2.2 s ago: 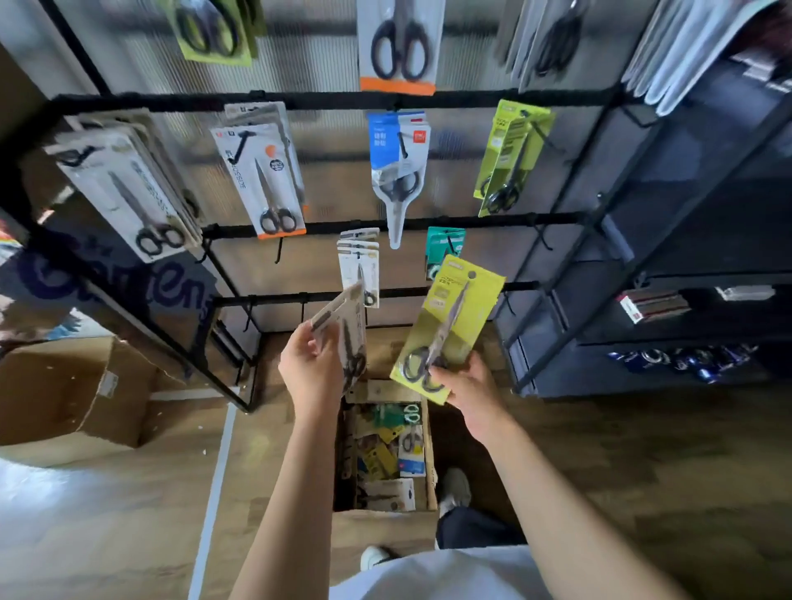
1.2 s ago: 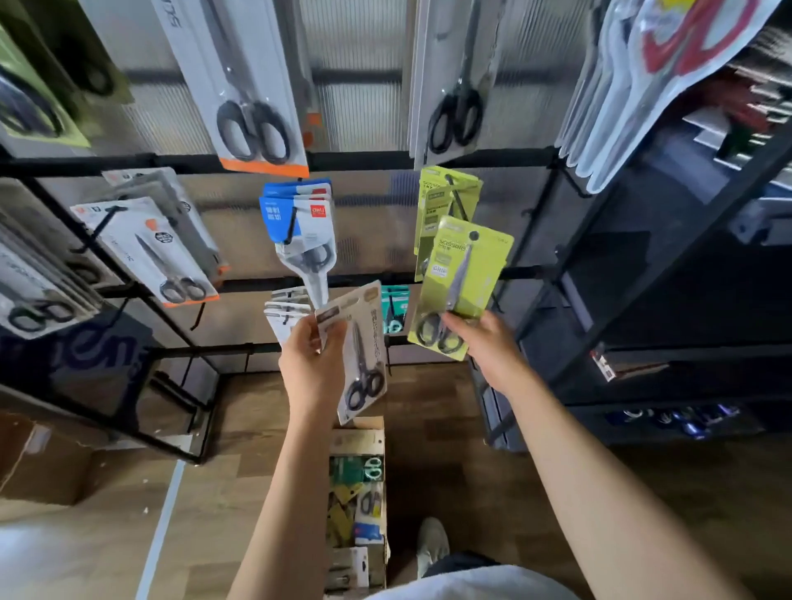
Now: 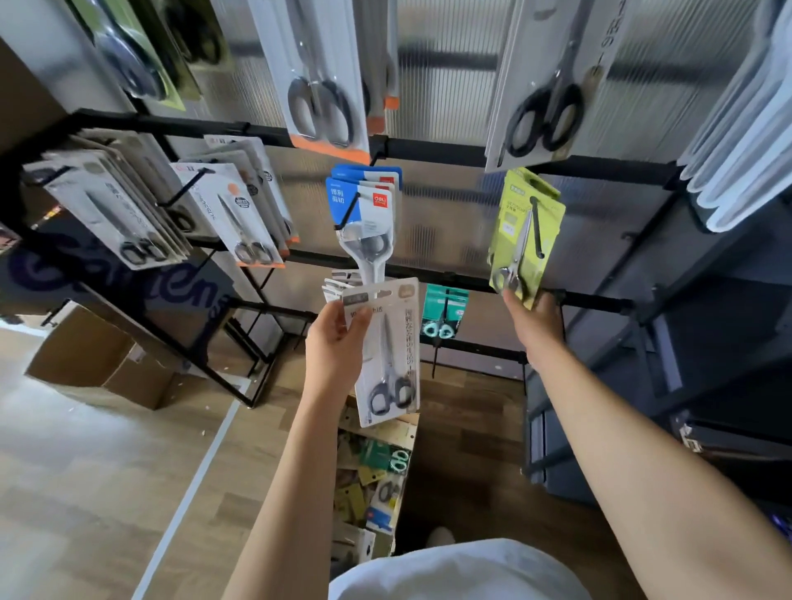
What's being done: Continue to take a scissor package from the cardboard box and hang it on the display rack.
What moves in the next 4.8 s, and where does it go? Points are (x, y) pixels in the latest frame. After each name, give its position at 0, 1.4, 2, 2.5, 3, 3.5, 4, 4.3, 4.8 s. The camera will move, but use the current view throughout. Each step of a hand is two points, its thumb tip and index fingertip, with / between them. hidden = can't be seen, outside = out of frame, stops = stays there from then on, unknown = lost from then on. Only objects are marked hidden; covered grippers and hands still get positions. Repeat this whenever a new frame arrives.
yellow-green scissors package: (525, 244) (503, 253) stops
white scissors package with Japanese text: (386, 353) (268, 400) (242, 349) (258, 314) (264, 305) (273, 290) (267, 290) stops
left hand: (366, 305)/(370, 310) (257, 378)/(255, 381) (236, 321)/(243, 320) (245, 287)/(254, 288) (254, 281)/(258, 284) (244, 279)/(254, 280) (254, 432)/(261, 428) (273, 495)/(283, 482) (299, 495)/(306, 486)
right hand: (508, 286)/(522, 293) (347, 468)/(366, 457) (311, 423)/(333, 417) (299, 415)/(318, 418) (298, 404)/(316, 407) (289, 406)/(310, 406) (291, 510)/(311, 503) (312, 567)/(331, 557) (332, 551)/(345, 542)

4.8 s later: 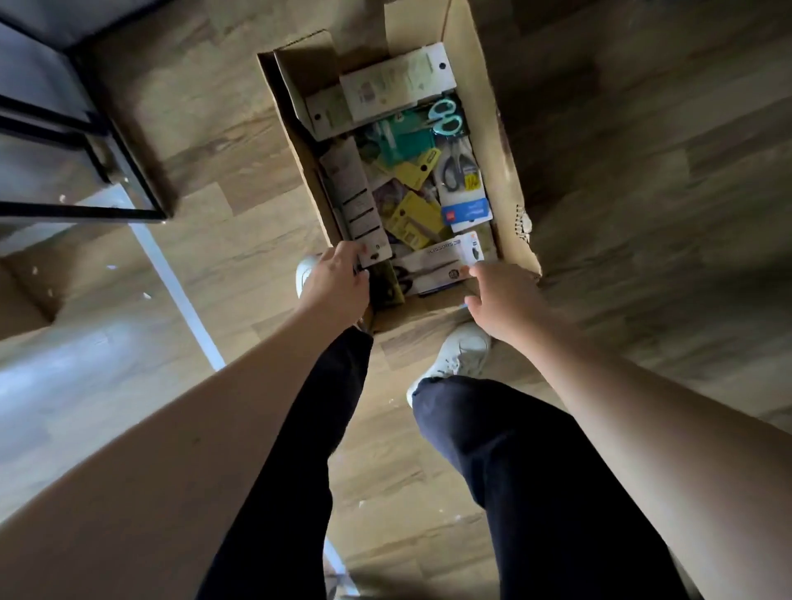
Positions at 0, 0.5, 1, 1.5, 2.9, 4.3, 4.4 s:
white and orange scissors package: (437, 265) (437, 265) (431, 265) (471, 240) hidden hidden hidden
small white and orange scissors package: (355, 202) (358, 197) (355, 220) (363, 189) hidden hidden hidden
left hand: (360, 265)/(357, 247) (380, 181)/(358, 167) (368, 235)/(361, 237) (352, 209)/(333, 171) unknown
right hand: (468, 291)/(473, 267) (465, 248)/(473, 223) (471, 258)/(472, 252) (503, 251)/(503, 228) unknown

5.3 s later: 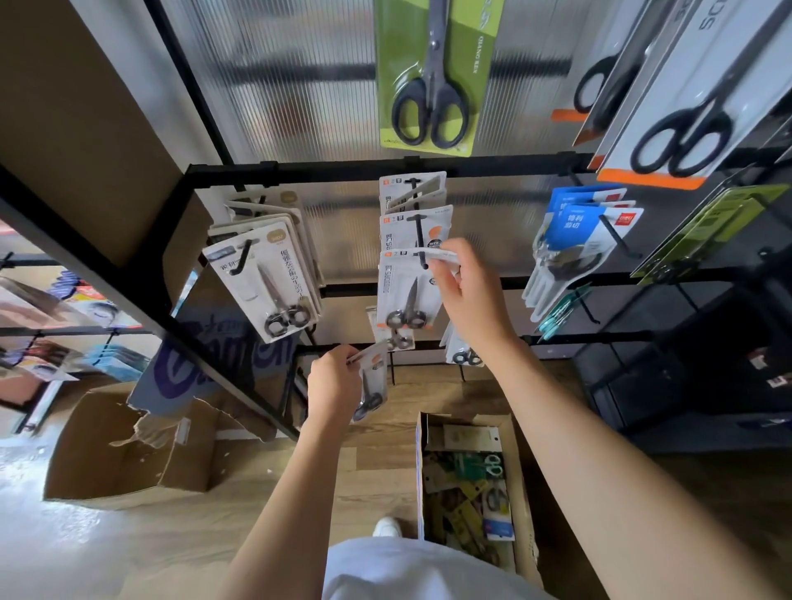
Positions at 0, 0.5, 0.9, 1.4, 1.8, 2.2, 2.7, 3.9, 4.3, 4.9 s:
white and orange scissors package: (412, 289) (414, 270) (415, 303) (413, 305) (412, 296) (414, 258) stops
small white and orange scissors package: (370, 381) (369, 368) (376, 375) (376, 382) (372, 378) (372, 371) (394, 404) (359, 378) (343, 374) (325, 383)
left hand: (346, 361)/(356, 353) (347, 350)/(356, 347) (354, 358)/(364, 353) (352, 366)/(363, 358) (349, 361)/(360, 355) (350, 358)/(361, 355) (373, 392)/(382, 385) (333, 356)/(339, 339) (321, 345)/(328, 328) (301, 341)/(301, 333)
right hand: (431, 261)/(434, 246) (428, 243)/(429, 237) (434, 268)/(438, 264) (438, 262)/(434, 265) (436, 257)/(430, 255) (433, 219)/(433, 224) (461, 308)/(472, 283) (390, 364)/(394, 342) (383, 339)/(385, 325) (389, 336)/(384, 321)

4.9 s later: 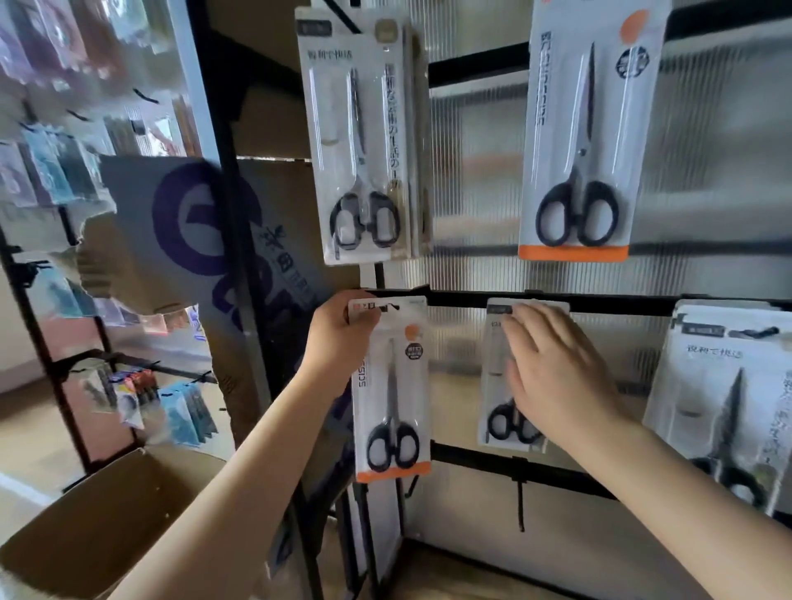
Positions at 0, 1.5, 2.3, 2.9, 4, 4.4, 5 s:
small white and orange scissors package: (391, 387) (418, 354) stops
left hand: (375, 305)/(380, 294) (530, 540)/(507, 489) outside outside outside outside (635, 583)/(643, 555)
right hand: (523, 361)/(517, 320) (588, 494)/(578, 440) outside outside outside outside outside

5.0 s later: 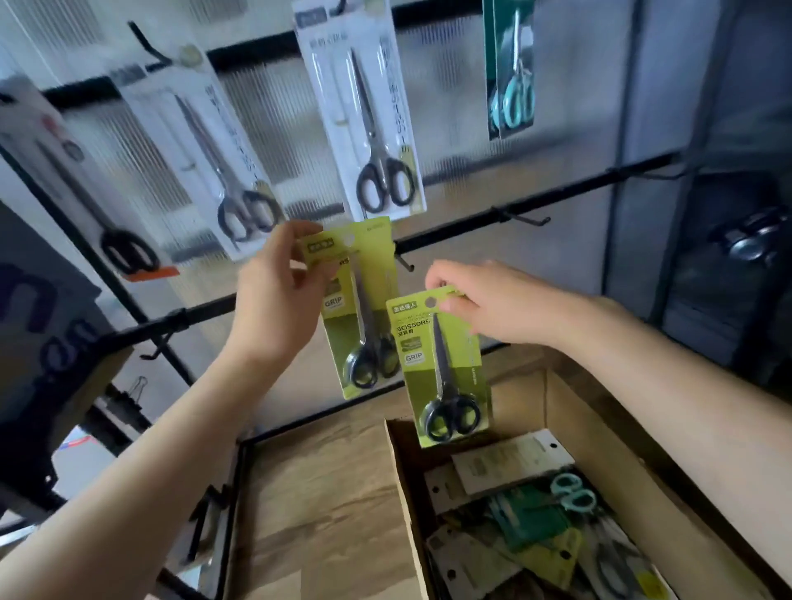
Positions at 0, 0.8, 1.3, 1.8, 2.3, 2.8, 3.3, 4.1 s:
green package of black scissors: (356, 307) (168, 272) (165, 348) (196, 368) (214, 372) (219, 377) (229, 381) (281, 373)
small green package of black scissors: (439, 366) (180, 238) (225, 338) (239, 360) (242, 356) (255, 358) (266, 320) (261, 298)
left hand: (329, 259)/(323, 229) (118, 187)/(133, 191) (121, 282)/(134, 282) (165, 314)/(171, 309) (186, 322)/(193, 318) (193, 329)/(199, 322) (208, 336)/(212, 335) (249, 320)/(253, 319)
right hand: (438, 298)/(432, 299) (244, 204)/(232, 190) (270, 286)/(264, 286) (287, 311)/(279, 312) (287, 307)/(279, 305) (293, 306)/(287, 305) (290, 285)/(295, 291) (357, 345)/(360, 341)

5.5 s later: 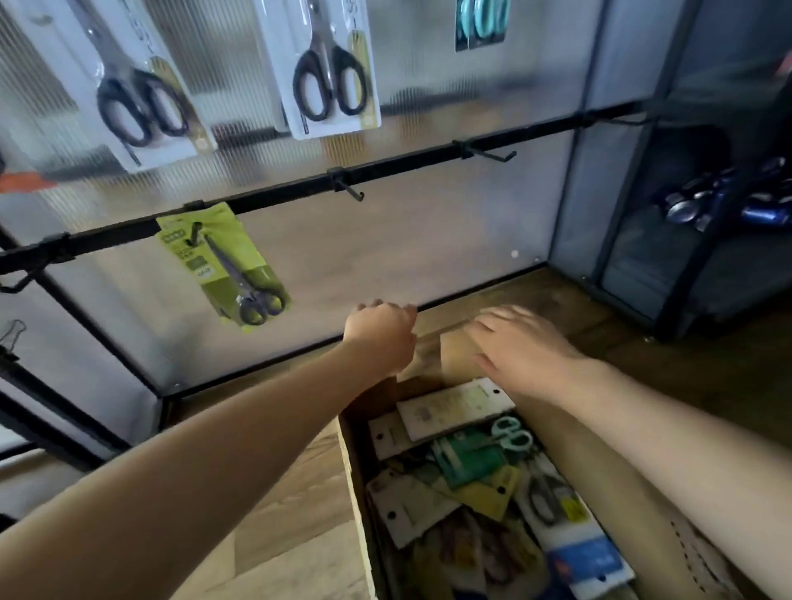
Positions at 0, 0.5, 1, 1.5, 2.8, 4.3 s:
green scissors package with pale back: (454, 408) (454, 408) (474, 399) (472, 405) (408, 378) (186, 301)
teal scissors package: (480, 452) (480, 452) (480, 452) (477, 451) (483, 494) (303, 238)
left hand: (409, 317)/(406, 310) (424, 416)/(422, 400) (481, 423)/(465, 384) (446, 409)/(448, 395) (394, 372)/(396, 369) (177, 279)/(187, 291)
right hand: (465, 351)/(461, 326) (512, 433)/(491, 411) (534, 473)/(520, 447) (525, 458)/(508, 432) (478, 498)/(479, 455) (301, 220)/(306, 230)

